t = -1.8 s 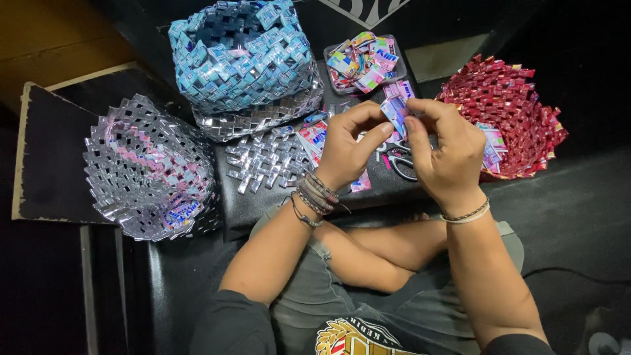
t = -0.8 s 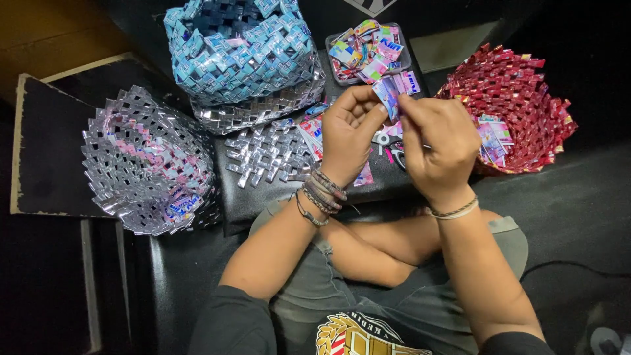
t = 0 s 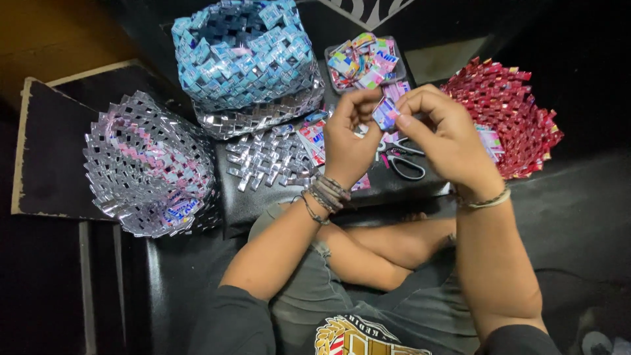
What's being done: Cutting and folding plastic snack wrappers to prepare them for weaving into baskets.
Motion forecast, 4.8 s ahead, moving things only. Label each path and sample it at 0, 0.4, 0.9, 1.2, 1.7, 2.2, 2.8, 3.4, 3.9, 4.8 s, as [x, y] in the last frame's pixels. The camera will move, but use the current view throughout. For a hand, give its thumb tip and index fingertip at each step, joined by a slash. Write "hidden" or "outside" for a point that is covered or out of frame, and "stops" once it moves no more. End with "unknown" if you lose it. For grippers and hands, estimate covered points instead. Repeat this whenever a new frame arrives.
blue and purple wrapper piece: [385, 114] [386, 129] [398, 143] [393, 139] [400, 140] [407, 164] [409, 185] [413, 157] [412, 146] [379, 128]
left hand: [381, 110]/[376, 95] [372, 116]/[378, 112] [383, 137]/[376, 146] [382, 135]/[375, 134] [387, 134]/[398, 127] [394, 162]/[398, 159] [394, 201]/[391, 183] [408, 154]/[399, 158] [407, 142]/[402, 144] [362, 128]/[363, 130]
right hand: [396, 118]/[399, 123] [376, 154]/[396, 137] [414, 150]/[443, 134] [412, 145]/[420, 140] [415, 132]/[417, 129] [413, 171]/[422, 166] [438, 193]/[426, 195] [422, 157]/[425, 166] [416, 146]/[416, 143] [406, 125]/[407, 122]

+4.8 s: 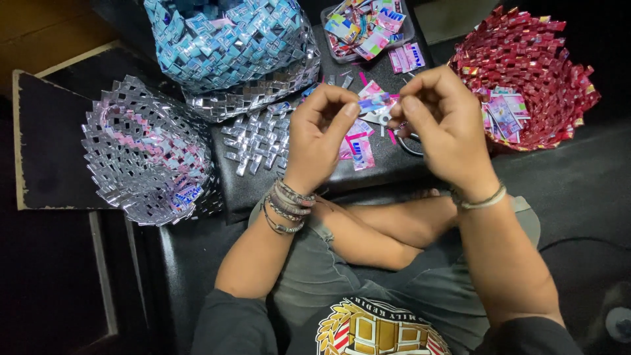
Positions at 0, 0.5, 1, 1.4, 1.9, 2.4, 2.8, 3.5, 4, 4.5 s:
blue and purple wrapper piece: [375, 104] [378, 115] [393, 117] [387, 119] [383, 119] [375, 118] [378, 115] [372, 110] [366, 105] [372, 110]
left hand: [355, 105]/[356, 106] [378, 119]/[371, 116] [379, 121]/[380, 110] [377, 123]/[384, 111] [372, 118]/[379, 115] [371, 116]/[371, 112] [366, 113]/[367, 111] [368, 114]/[368, 114] [347, 103]/[358, 110] [355, 105]/[368, 103]
right hand: [406, 98]/[407, 94] [372, 119]/[370, 97] [388, 128]/[384, 104] [392, 119]/[394, 107] [389, 113]/[395, 117] [378, 117]/[382, 113] [392, 107]/[392, 108] [380, 109]/[389, 91] [384, 100]/[375, 102] [382, 110]/[380, 101]

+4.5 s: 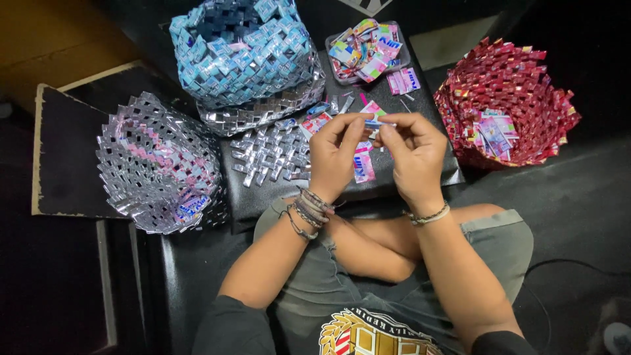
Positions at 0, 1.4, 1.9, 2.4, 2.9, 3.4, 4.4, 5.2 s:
blue and purple wrapper piece: [376, 124] [438, 131] [390, 100] hidden hidden hidden hidden hidden
left hand: [360, 119]/[372, 118] [349, 112]/[346, 103] [344, 110]/[342, 103] [342, 113]/[345, 108] stops
right hand: [384, 125]/[382, 117] [434, 138]/[439, 132] [398, 95]/[397, 92] [394, 107]/[391, 95] [397, 96]/[397, 82] [399, 98]/[394, 81] [410, 96]/[402, 82] [413, 94]/[405, 75]

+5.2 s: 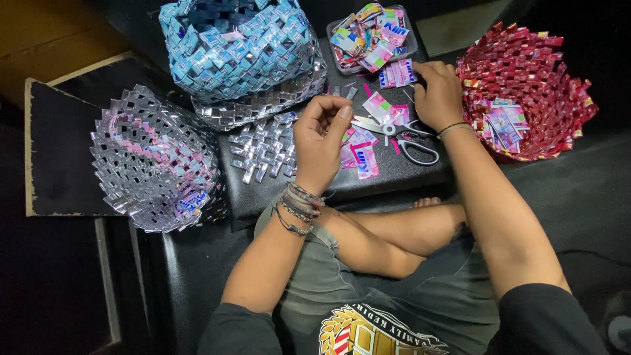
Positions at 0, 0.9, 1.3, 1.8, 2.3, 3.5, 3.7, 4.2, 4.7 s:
pink, white and green wrapper piece: [379, 107] [379, 107] [379, 107] [379, 107] [379, 107] [374, 101] [375, 100] [394, 94] [391, 87]
left hand: [347, 109]/[350, 107] [374, 80]/[372, 74] [355, 68]/[354, 61] [356, 71]/[358, 64] [321, 61]/[322, 53] [316, 60]/[318, 55] [317, 61]/[318, 55] [346, 69]/[345, 57] [375, 88]/[375, 91]
right hand: [420, 85]/[413, 64] [487, 132]/[496, 122] [492, 133]/[497, 131] [493, 127]/[509, 116] [510, 80]/[518, 65] [372, 111]/[381, 93] [371, 111]/[380, 96] [391, 81]/[393, 71] [391, 73]/[397, 58]

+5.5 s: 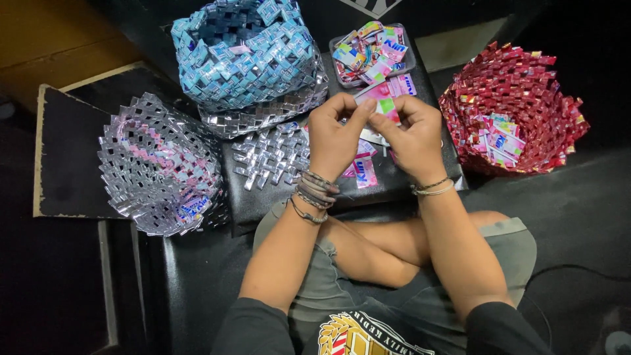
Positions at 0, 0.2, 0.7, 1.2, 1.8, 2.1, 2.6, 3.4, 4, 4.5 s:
pink, white and green wrapper piece: [379, 104] [384, 107] [398, 109] [394, 109] [410, 106] [415, 103] [388, 111] [323, 92] [345, 118] [360, 130]
black-handled scissors: [387, 143] [387, 143] [387, 143] [387, 143] [387, 143] [387, 143] [393, 143] [399, 143] [422, 157] [410, 156]
left hand: [372, 100]/[366, 115] [379, 101]/[372, 118] [391, 127]/[391, 113] [382, 110]/[384, 113] [376, 102]/[382, 99] [388, 108]/[389, 109] [393, 112]/[394, 126] [335, 96]/[342, 93] [357, 117]/[359, 129] [375, 133]/[361, 152]
right hand: [370, 113]/[378, 112] [390, 100]/[394, 130] [423, 97]/[406, 139] [407, 112]/[411, 101] [414, 119]/[402, 129] [416, 117]/[404, 127] [389, 133]/[381, 137] [416, 165]/[413, 134] [414, 188]/[411, 141] [411, 192]/[404, 144]

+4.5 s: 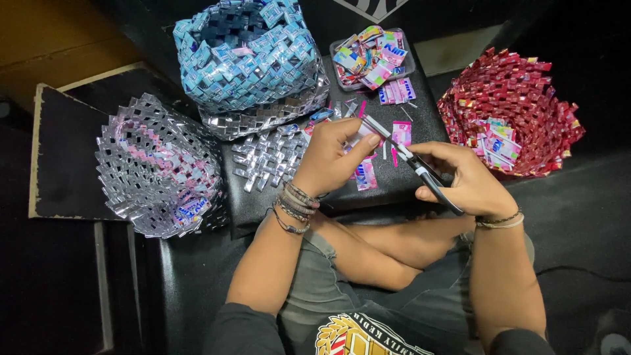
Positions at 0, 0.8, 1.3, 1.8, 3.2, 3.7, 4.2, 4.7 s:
pink, white and green wrapper piece: [369, 132] [370, 134] [369, 134] [370, 134] [365, 127] [359, 115] [381, 123] [397, 143]
black-handled scissors: [410, 159] [410, 159] [409, 157] [408, 158] [409, 147] [397, 149] [401, 164] [401, 164]
left hand: [377, 135]/[363, 154] [378, 137]/[362, 155] [376, 136]/[365, 154] [378, 137]/[369, 154] [374, 131]/[373, 137] [357, 121]/[369, 113] [367, 126]/[395, 124] [387, 141]/[395, 154]
right hand: [412, 195]/[404, 147] [413, 195]/[405, 150] [412, 193]/[404, 150] [409, 191]/[405, 155] [408, 172]/[417, 138] [407, 170]/[410, 145] [414, 136]/[403, 117] [421, 135]/[414, 133]

